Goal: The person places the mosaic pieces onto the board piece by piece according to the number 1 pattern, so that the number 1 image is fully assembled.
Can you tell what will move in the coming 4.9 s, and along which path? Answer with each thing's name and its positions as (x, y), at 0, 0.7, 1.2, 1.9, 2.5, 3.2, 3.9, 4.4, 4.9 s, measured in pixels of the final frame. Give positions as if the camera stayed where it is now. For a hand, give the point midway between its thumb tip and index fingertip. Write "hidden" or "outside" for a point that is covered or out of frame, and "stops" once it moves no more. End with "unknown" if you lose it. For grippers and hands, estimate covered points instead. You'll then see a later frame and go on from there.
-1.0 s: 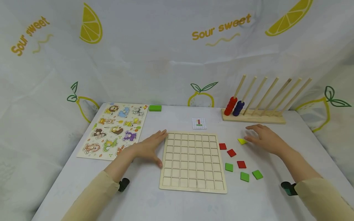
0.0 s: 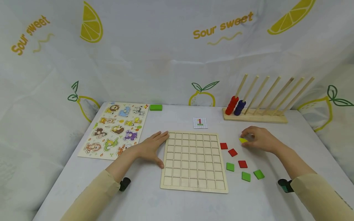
yellow triangular tile: (243, 141) (243, 140) (241, 139) (223, 130) (205, 129) (188, 136) (186, 143) stops
right hand: (246, 142) (246, 142) (245, 142) (227, 132) (208, 130) (193, 137) (189, 142) stops

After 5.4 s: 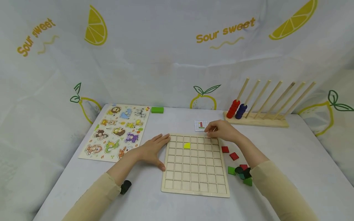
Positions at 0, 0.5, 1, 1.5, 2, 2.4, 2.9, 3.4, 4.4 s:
red square tile: (225, 150) (225, 150) (225, 150) (224, 149) (225, 148) (225, 145) (223, 137) (214, 136) (193, 144)
right hand: (211, 134) (229, 140) (229, 149) (230, 150) (230, 150) (230, 146) (228, 138) (219, 137) (198, 143)

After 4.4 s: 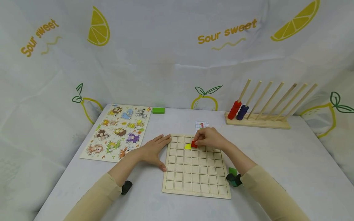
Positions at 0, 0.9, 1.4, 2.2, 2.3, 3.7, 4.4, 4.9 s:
right hand: (199, 144) (200, 147) (199, 146) (227, 144) (229, 145) (240, 159) stops

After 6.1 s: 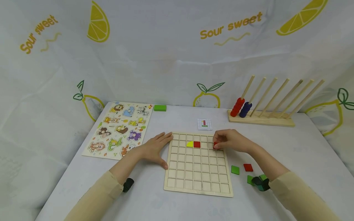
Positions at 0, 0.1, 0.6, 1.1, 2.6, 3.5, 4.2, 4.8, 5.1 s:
red square tile: (216, 146) (212, 145) (199, 148) (195, 150) stops
right hand: (219, 147) (215, 147) (202, 148) (198, 150) (201, 152) (205, 148) (220, 145) (239, 155) (246, 161)

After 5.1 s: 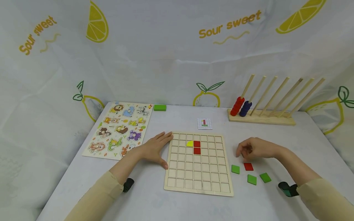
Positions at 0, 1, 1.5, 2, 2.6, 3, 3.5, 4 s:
red square tile: (248, 166) (248, 166) (248, 167) (248, 167) (247, 165) (245, 162) (244, 160) (237, 152)
right hand: (246, 160) (253, 168) (251, 170) (250, 167) (250, 166) (250, 164) (247, 162) (242, 153)

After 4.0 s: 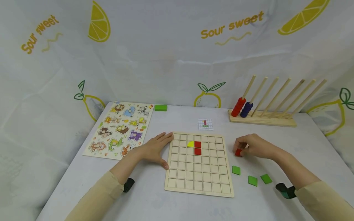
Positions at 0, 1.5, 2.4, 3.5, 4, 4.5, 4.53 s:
red square tile: (238, 153) (196, 151) (197, 157) stops
right hand: (242, 154) (200, 151) (201, 156) (201, 158) (202, 155) (216, 152) (218, 152)

